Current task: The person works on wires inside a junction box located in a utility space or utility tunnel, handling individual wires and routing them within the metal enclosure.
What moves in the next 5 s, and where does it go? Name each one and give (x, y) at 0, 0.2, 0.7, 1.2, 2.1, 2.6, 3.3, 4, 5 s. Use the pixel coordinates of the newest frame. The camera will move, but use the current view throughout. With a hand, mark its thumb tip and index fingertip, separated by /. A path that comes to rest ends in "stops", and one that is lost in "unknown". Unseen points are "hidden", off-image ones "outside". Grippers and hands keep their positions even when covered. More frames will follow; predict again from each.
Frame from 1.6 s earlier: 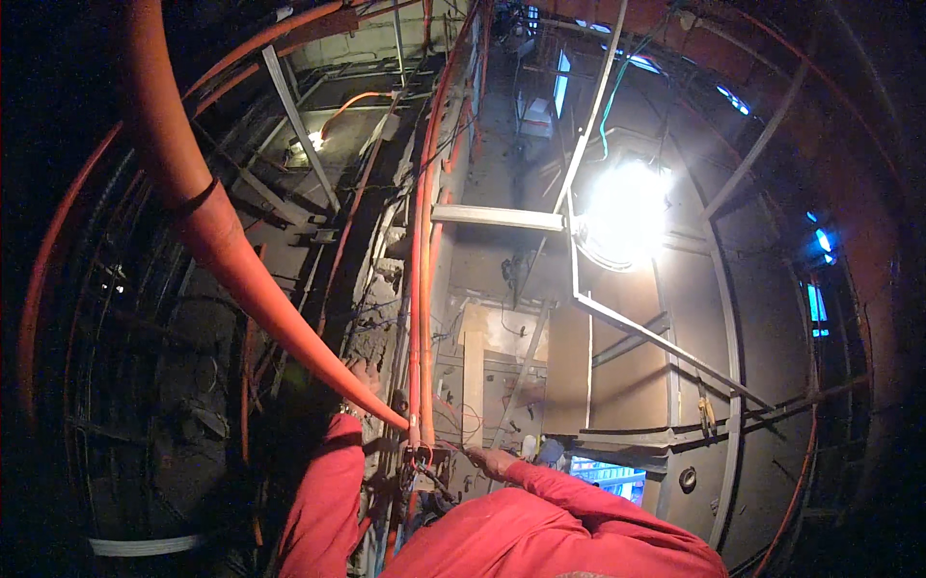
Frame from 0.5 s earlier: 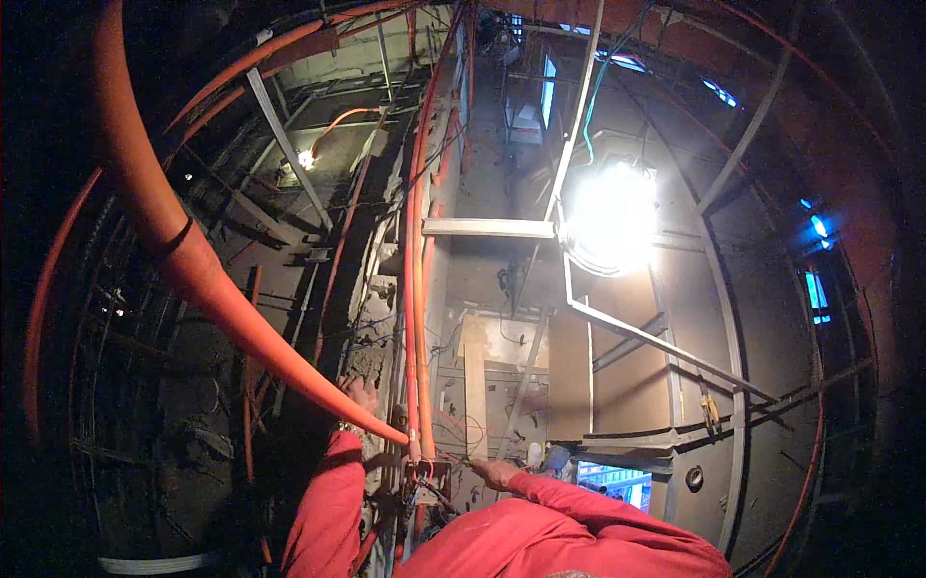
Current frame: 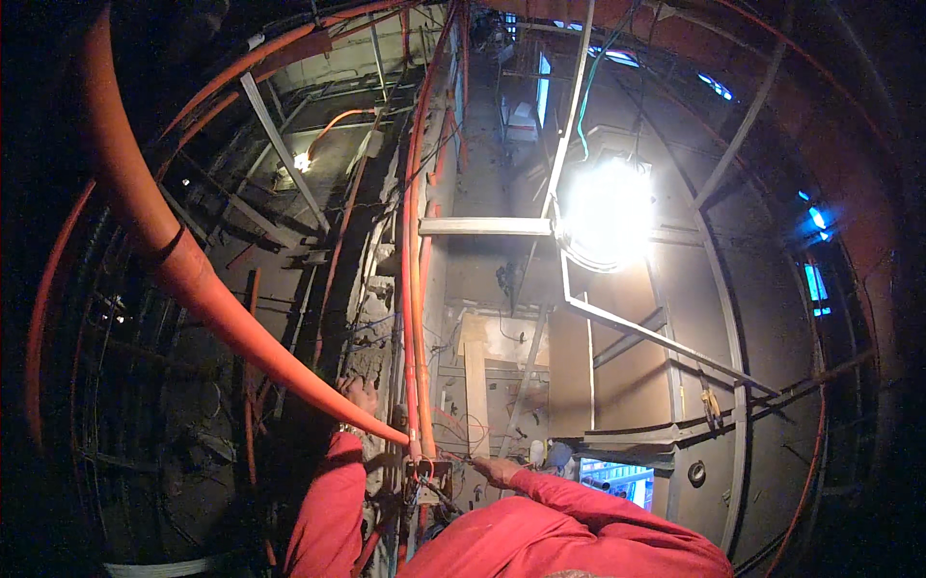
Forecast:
right hand: (487, 477)/(476, 464) (485, 475)/(476, 465) (486, 471)/(474, 461) (482, 471)/(473, 460) (484, 470)/(473, 460) (477, 466)/(467, 455) (474, 464)/(469, 455) (494, 474)/(489, 455) (460, 472)/(459, 463)

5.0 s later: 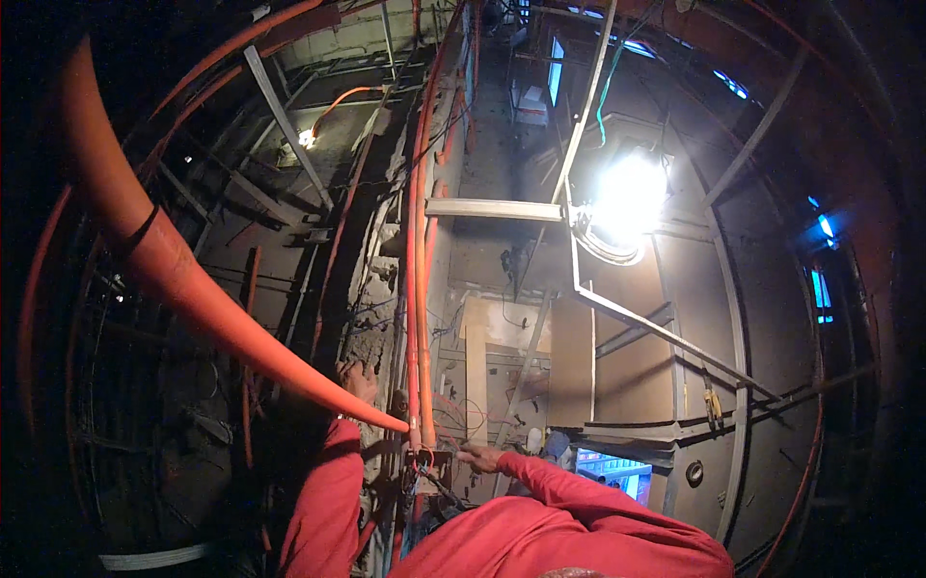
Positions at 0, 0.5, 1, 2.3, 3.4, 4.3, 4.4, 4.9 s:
bunch of red and black wires: (453, 452) (481, 449) (464, 453) (438, 444) (457, 437) (450, 434) (445, 436) (442, 432)
right hand: (459, 460)/(458, 451) (482, 460)/(483, 462) (471, 469)/(469, 468) (449, 456)/(438, 443) (460, 446)/(462, 444) (461, 446)/(455, 433) (459, 447)/(453, 434) (453, 440)/(452, 434)

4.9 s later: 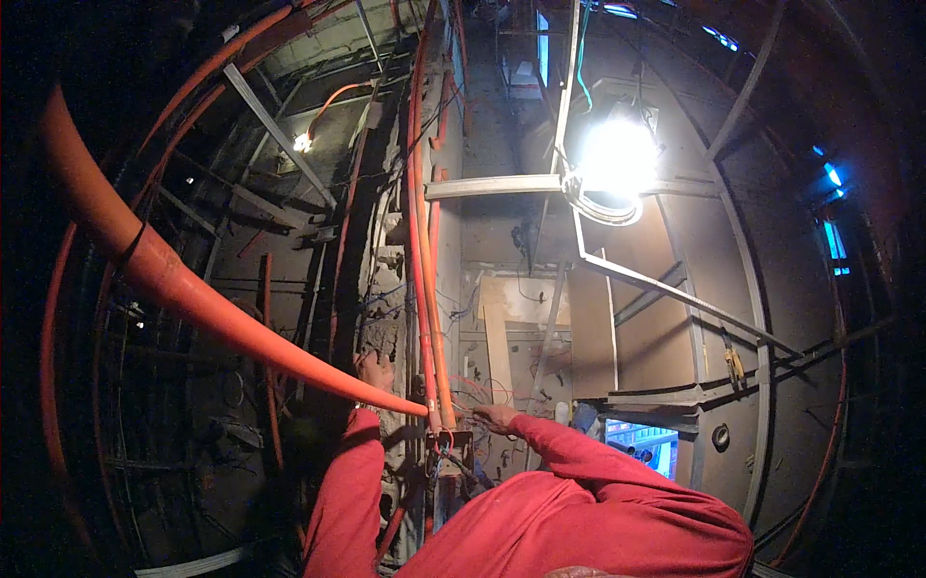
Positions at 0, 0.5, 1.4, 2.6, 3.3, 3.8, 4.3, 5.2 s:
bunch of red and black wires: (467, 412) (492, 431) (496, 444) (489, 448) (488, 445) (484, 445) (489, 438) (476, 422)
right hand: (479, 419)/(478, 414) (506, 442)/(505, 440) (504, 452)/(511, 451) (501, 455)/(504, 454) (503, 457)/(504, 455) (500, 459)/(495, 455) (507, 452)/(504, 447) (491, 435)/(493, 432)

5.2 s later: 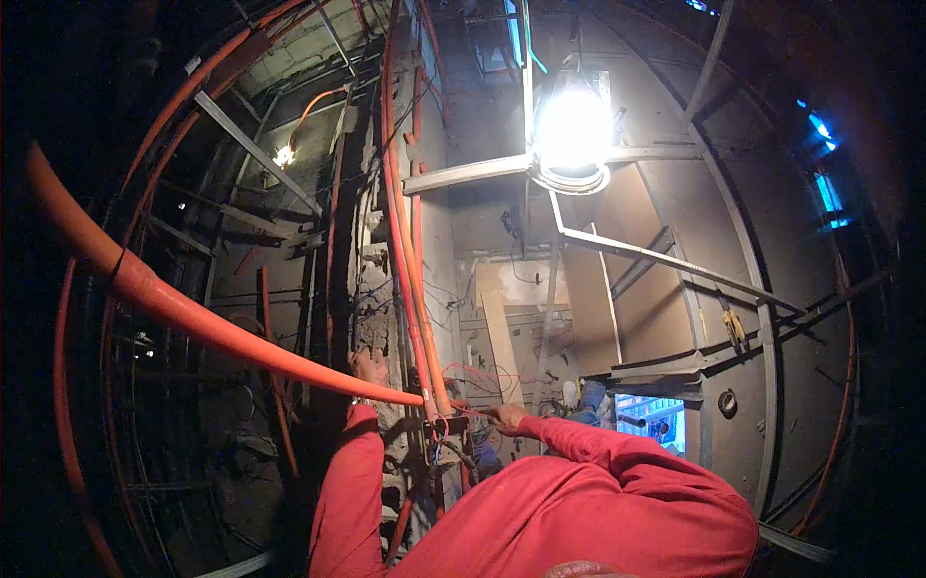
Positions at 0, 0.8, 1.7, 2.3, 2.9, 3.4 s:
right hand: (489, 420)/(491, 416) (488, 413)/(489, 409) (478, 421)/(479, 422) (478, 422)/(480, 424) (462, 411)/(463, 414) (508, 412)/(508, 404)

